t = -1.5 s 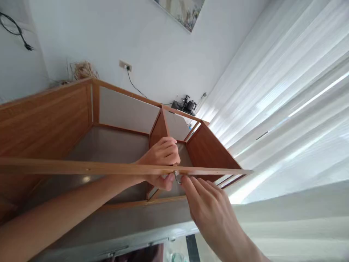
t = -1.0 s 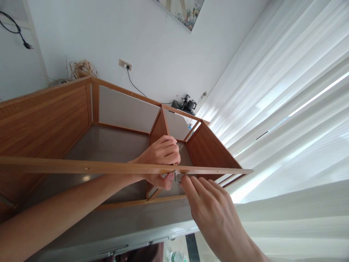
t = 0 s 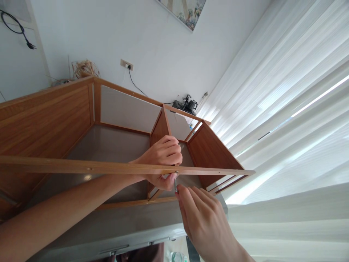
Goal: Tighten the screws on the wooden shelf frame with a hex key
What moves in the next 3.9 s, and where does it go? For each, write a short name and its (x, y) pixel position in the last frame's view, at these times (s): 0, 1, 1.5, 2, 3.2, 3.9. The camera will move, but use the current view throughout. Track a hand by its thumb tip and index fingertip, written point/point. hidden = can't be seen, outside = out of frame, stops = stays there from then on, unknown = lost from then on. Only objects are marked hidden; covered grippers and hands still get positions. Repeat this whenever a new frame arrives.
small metal hex key: (176, 186) (180, 181) stops
right hand: (182, 196)/(178, 204) (203, 189)/(190, 187) (193, 191)/(186, 201) (196, 189)/(187, 195) (205, 184)/(194, 181) (199, 185)/(193, 194)

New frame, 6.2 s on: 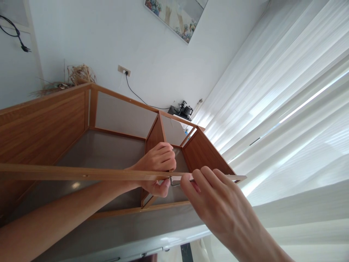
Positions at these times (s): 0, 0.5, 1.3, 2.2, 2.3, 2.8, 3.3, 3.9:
small metal hex key: (176, 185) (176, 184) (177, 186) (176, 185) (176, 185) (177, 185) (176, 186) (183, 207)
right hand: (196, 185)/(188, 183) (195, 183)/(189, 184) (195, 187)/(188, 186) (196, 180)/(191, 186) (194, 179)/(191, 186) (192, 181)/(189, 184) (192, 184)/(188, 185) (191, 209)/(186, 210)

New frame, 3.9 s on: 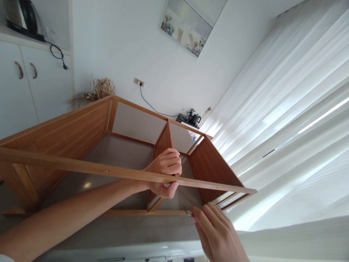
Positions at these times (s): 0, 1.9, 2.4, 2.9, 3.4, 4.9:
small metal hex key: (188, 213) hidden hidden (170, 215) hidden (159, 219)
small metal screw: hidden hidden hidden hidden (143, 236) (144, 215)
left hand: (176, 183)/(175, 180) (3, 146)/(15, 140) unknown

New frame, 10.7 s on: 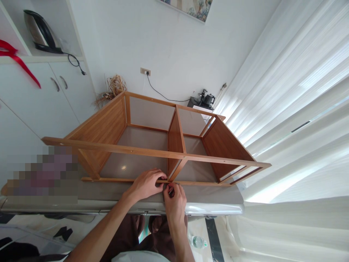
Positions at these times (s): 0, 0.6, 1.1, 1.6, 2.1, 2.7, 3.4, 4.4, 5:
small metal screw: (166, 184) (167, 185) (172, 188) (172, 195) (173, 189) (170, 193) (166, 183) stops
right hand: (170, 187)/(168, 187) (171, 186)/(169, 187) (175, 191)/(170, 188) (175, 196)/(173, 198) (176, 190)/(173, 187) (178, 191)/(177, 183) (169, 186)/(168, 185) (169, 187)/(168, 188) (169, 190)/(167, 191)

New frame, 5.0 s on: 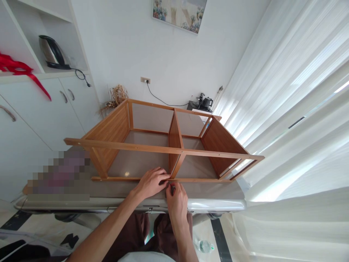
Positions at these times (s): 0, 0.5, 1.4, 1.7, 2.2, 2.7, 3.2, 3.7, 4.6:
small metal hex key: hidden (180, 192) (175, 196) (173, 201) (172, 205) (173, 187) (173, 184) stops
right hand: (171, 186)/(170, 188) (180, 193)/(178, 188) (177, 200)/(175, 201) (174, 204)/(171, 204) (173, 207)/(169, 207) (178, 194)/(173, 187) (180, 188)/(175, 187) (174, 185)/(172, 186) (175, 185)/(171, 186)

